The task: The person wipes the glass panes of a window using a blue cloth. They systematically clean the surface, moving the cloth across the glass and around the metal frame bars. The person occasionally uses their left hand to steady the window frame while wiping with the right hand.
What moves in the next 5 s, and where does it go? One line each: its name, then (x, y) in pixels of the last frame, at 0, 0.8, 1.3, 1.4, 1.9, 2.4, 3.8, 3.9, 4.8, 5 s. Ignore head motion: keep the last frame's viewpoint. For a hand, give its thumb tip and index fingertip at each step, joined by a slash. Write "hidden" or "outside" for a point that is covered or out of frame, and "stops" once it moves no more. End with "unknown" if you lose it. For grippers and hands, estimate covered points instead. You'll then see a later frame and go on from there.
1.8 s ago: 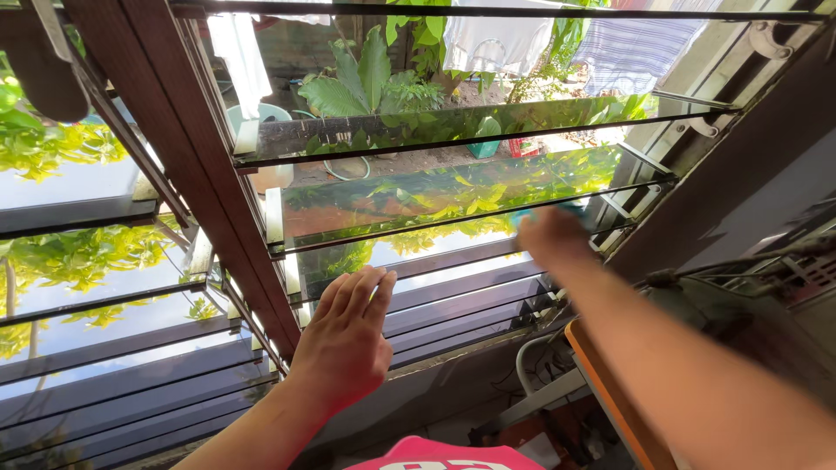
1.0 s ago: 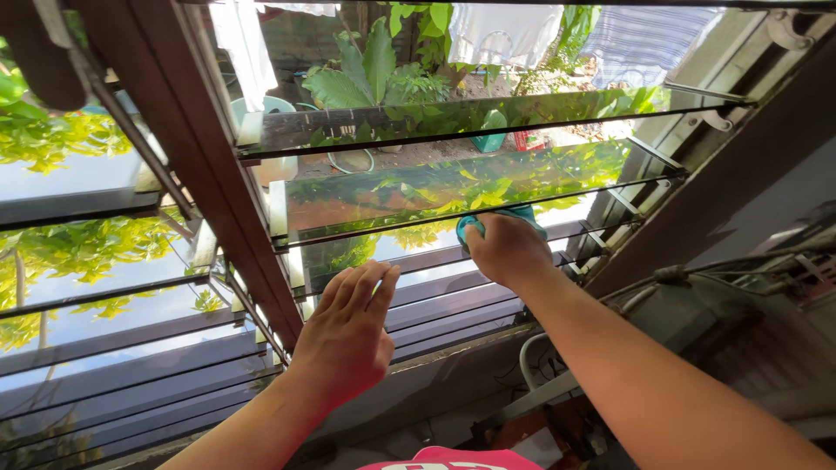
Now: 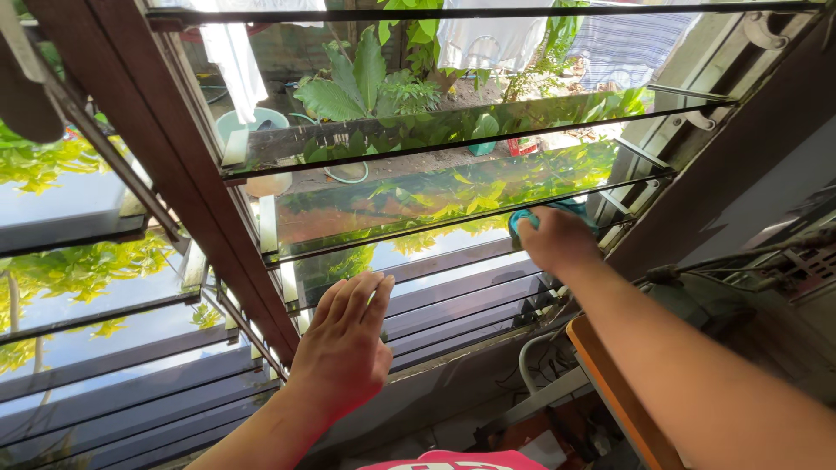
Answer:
blue cloth: (525, 218) (485, 221) (492, 224) (474, 226) (468, 226) (461, 229) (426, 234) (397, 242) (439, 233) (403, 241)
left hand: (378, 343)/(386, 279) (378, 345)/(383, 281) (317, 352)/(314, 289) (319, 346)/(312, 288) (325, 347)/(316, 287) (323, 340)/(318, 284) stops
right hand: (522, 220)/(532, 219) (469, 228)/(481, 235) (487, 229)/(500, 222) (470, 225)/(487, 226) (461, 225)/(486, 230) (453, 241)/(464, 239) (418, 226)/(439, 225) (396, 255)/(414, 256) (429, 232)/(446, 222) (399, 249)/(417, 246)

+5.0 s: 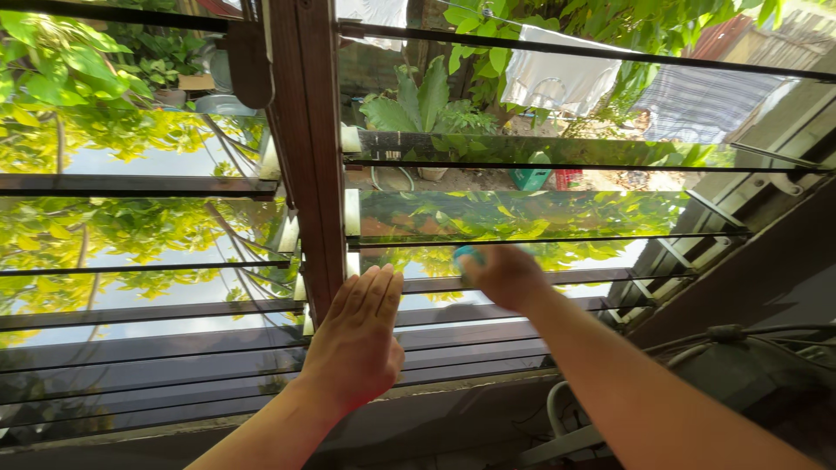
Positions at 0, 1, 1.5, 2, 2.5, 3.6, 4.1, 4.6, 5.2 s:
blue cloth: (468, 255) (485, 255) (502, 256) (506, 257) (486, 255) (455, 257) (440, 258) (420, 261) (408, 262)
left hand: (389, 333)/(395, 274) (385, 334)/(393, 275) (385, 334)/(389, 274) (385, 331)/(392, 274) (385, 333)/(390, 274) (380, 340)/(386, 280) (379, 347)/(384, 280) (378, 354)/(383, 281) (380, 359)/(381, 283)
right hand: (464, 261)/(479, 262) (486, 247)/(507, 251) (494, 259)/(510, 263) (501, 261)/(505, 261) (482, 261)/(493, 265) (453, 266)/(465, 254) (442, 267)/(454, 263) (418, 276)/(428, 271) (407, 268)/(420, 264)

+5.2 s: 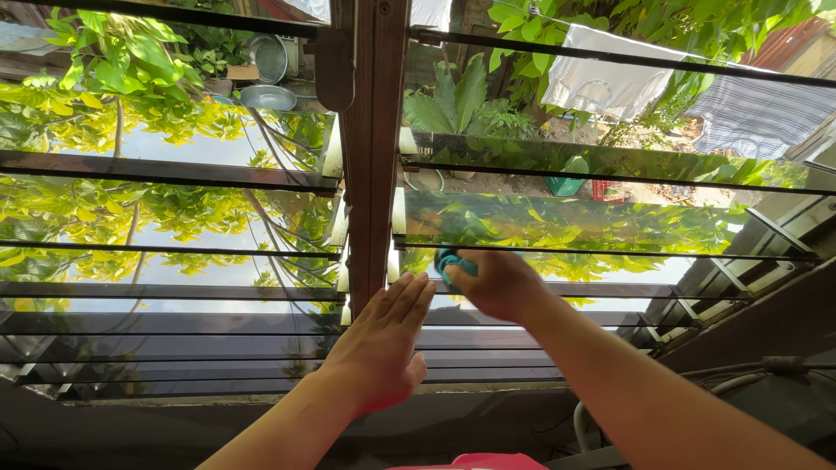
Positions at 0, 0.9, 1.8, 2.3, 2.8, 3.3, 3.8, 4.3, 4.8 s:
blue cloth: (452, 264) (444, 262) (444, 257) (449, 261) (436, 267) (430, 263) (436, 260) (437, 263) (421, 274)
left hand: (420, 358)/(427, 283) (411, 350)/(408, 289) (400, 352)/(410, 299) (401, 351)/(412, 294) (394, 347)/(406, 332) (392, 351)/(394, 342) (384, 356)/(391, 338) (383, 349)/(393, 336) (376, 350)/(396, 325)
right hand: (451, 270)/(463, 267) (448, 278)/(457, 277) (443, 256)/(452, 247) (443, 262)/(452, 258) (433, 284)/(445, 282) (418, 289)/(427, 280) (420, 285)/(426, 267) (410, 286)/(413, 269) (421, 280)/(416, 270)

